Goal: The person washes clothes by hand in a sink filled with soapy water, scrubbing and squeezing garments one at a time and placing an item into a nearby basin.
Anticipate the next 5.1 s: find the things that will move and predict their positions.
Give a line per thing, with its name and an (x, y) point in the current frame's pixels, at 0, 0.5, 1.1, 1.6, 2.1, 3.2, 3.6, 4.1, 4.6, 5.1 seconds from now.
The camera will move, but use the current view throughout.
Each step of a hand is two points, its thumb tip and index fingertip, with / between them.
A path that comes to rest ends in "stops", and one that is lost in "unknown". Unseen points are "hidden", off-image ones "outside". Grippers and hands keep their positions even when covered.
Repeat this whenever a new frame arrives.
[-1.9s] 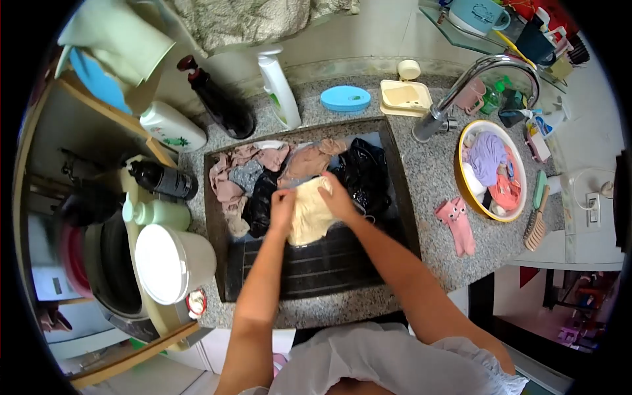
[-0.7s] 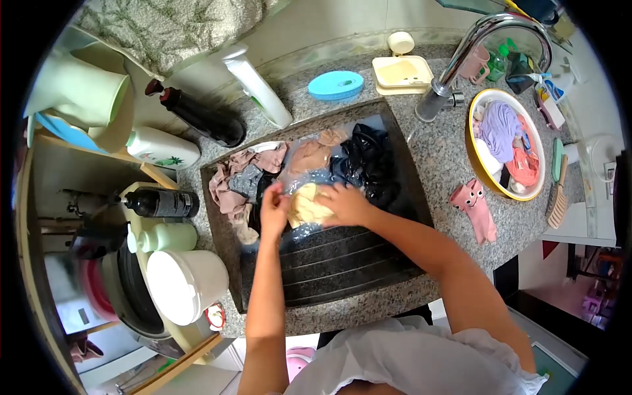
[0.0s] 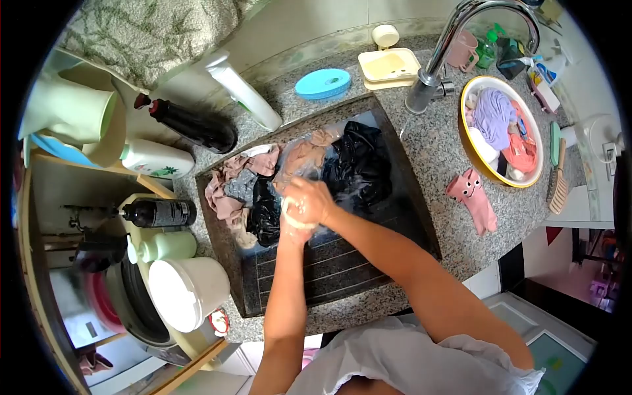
pale yellow garment: (295, 212) (302, 195) (302, 213) (302, 201) (288, 217) (308, 213) (301, 199) (299, 199) (302, 202) (291, 214)
left hand: (289, 192)/(304, 186) (288, 204)/(271, 200) (292, 196)/(300, 189) (284, 209)/(267, 206) (297, 198)/(300, 192) (296, 196)/(300, 191) (303, 213)/(290, 194) (281, 186)/(298, 185) (286, 210)/(277, 203) (284, 184)/(304, 191)
right hand: (289, 212)/(287, 195) (326, 193)/(316, 181) (296, 197)/(298, 190) (320, 189)/(313, 177) (284, 208)/(282, 199) (309, 191)/(310, 187) (324, 204)/(316, 193) (278, 254)/(274, 247) (330, 198)/(323, 190) (274, 277)/(270, 271)

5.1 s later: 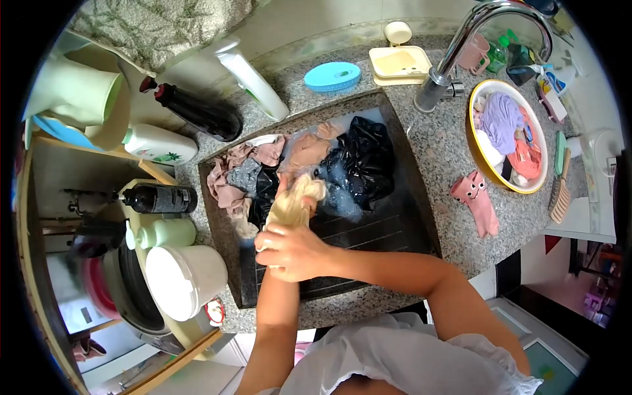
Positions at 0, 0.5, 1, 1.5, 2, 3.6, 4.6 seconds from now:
pale yellow garment: (294, 205) (306, 193) (311, 188) (312, 198) (299, 200) (289, 203) (293, 208)
left hand: (288, 175)/(308, 183) (284, 194)/(286, 187) (290, 184)/(310, 178) (295, 190)/(308, 185) (285, 188)/(300, 184) (295, 187)/(305, 182) (306, 189)/(313, 186)
right hand: (274, 269)/(270, 262) (332, 180)/(328, 169) (289, 226)/(280, 221) (322, 175)/(324, 165) (307, 198)/(296, 191) (289, 195)/(290, 185) (289, 198)/(290, 194)

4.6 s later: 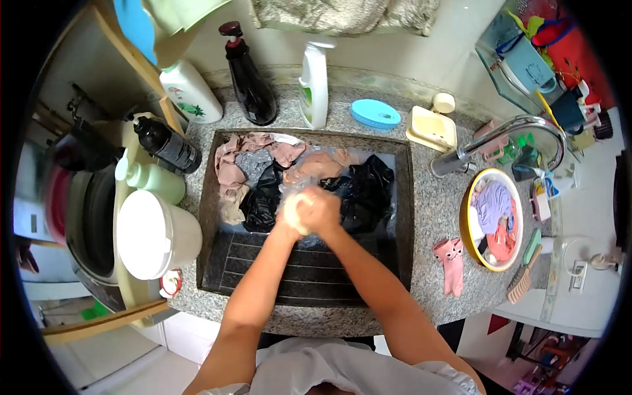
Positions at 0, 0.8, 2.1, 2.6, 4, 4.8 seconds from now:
pale yellow garment: (295, 212) (294, 218) (296, 207) (309, 204) stops
left hand: (312, 200)/(318, 200) (288, 185)/(308, 189) (305, 182)/(322, 195) (300, 205)/(292, 194) (293, 191)/(296, 193) (289, 206)/(282, 194)
right hand: (299, 202)/(301, 198) (292, 224)/(288, 216) (287, 225)/(287, 217) (326, 217)/(322, 206) (320, 195)/(318, 193) (338, 205)/(336, 198)

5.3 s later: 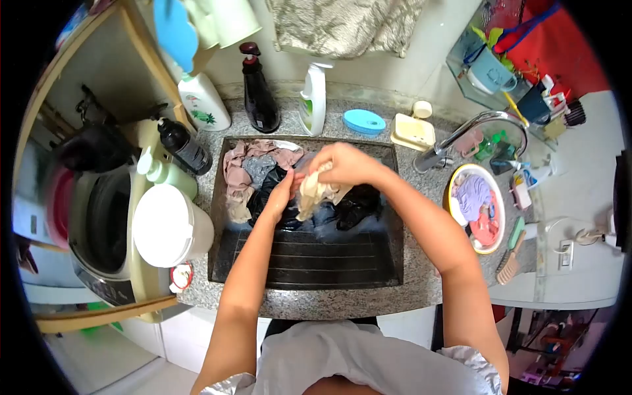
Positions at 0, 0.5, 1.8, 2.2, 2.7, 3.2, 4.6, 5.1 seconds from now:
pale yellow garment: (315, 191) (325, 176) (338, 197) (348, 190) (331, 193) (339, 202) (478, 218) (478, 218)
beige garment: (238, 205) (238, 205) (238, 205) (238, 205) (238, 205) (238, 205) (303, 159) (308, 196)
left hand: (291, 171)/(303, 177) (301, 175)/(337, 176) (348, 221)/(326, 212) (332, 204)/(356, 209) (353, 217)/(347, 213) (346, 234)/(327, 212) (288, 142)/(299, 141) (291, 180)/(298, 179)
right hand: (322, 178)/(314, 172) (331, 170)/(334, 163) (327, 189)/(331, 184) (357, 164)/(332, 154) (314, 191)/(319, 185) (326, 225)/(335, 208) (307, 199)/(310, 178) (349, 192)/(348, 191)

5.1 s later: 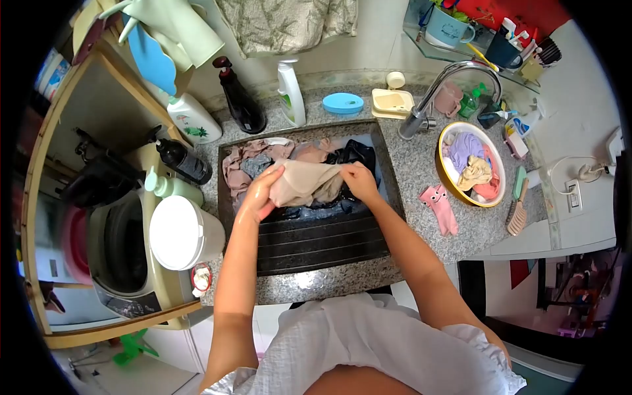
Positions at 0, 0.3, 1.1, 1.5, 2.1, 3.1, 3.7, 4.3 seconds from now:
beige garment: (306, 184) (321, 191) (314, 172) (309, 196) (313, 202) (304, 177) (304, 191) (299, 204)
left hand: (280, 167)/(288, 166) (302, 204)/(310, 204) (281, 154)/(286, 155) (292, 178)/(290, 180) (300, 179)/(293, 174) (302, 156)/(305, 158) (288, 184)/(288, 181) (300, 175)/(307, 181)
right hand: (339, 169)/(339, 169) (348, 159)/(339, 156) (331, 151)/(327, 143) (321, 181)/(318, 177) (318, 180)/(321, 179) (308, 140)/(305, 135) (324, 166)/(320, 169) (282, 204)/(286, 203)

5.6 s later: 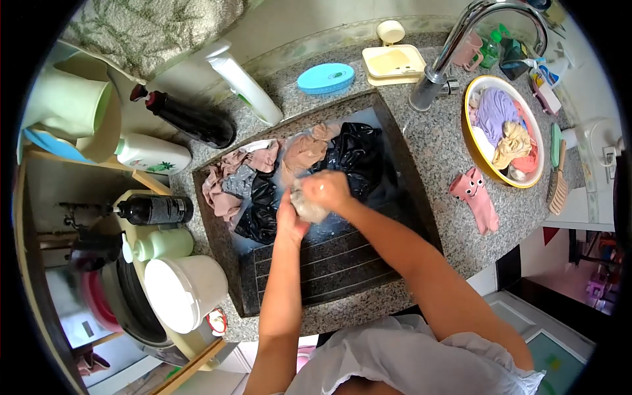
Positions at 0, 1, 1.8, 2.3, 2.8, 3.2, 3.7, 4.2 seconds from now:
beige garment: (307, 204) (301, 194) (286, 199) (317, 185) (301, 196) (316, 194) (311, 192) (316, 195)
left hand: (291, 187)/(302, 184) (305, 194)/(308, 193) (301, 191)/(301, 180) (313, 195)/(307, 188) (296, 185)/(308, 187) (302, 181)/(310, 177) (304, 178)/(314, 178) (298, 174)/(309, 170)
right hand: (305, 186)/(311, 189) (286, 215)/(289, 213) (285, 223)/(281, 217) (321, 182)/(323, 170) (282, 224)/(282, 217) (315, 174)/(320, 173) (312, 191)/(309, 184) (311, 174)/(318, 175)

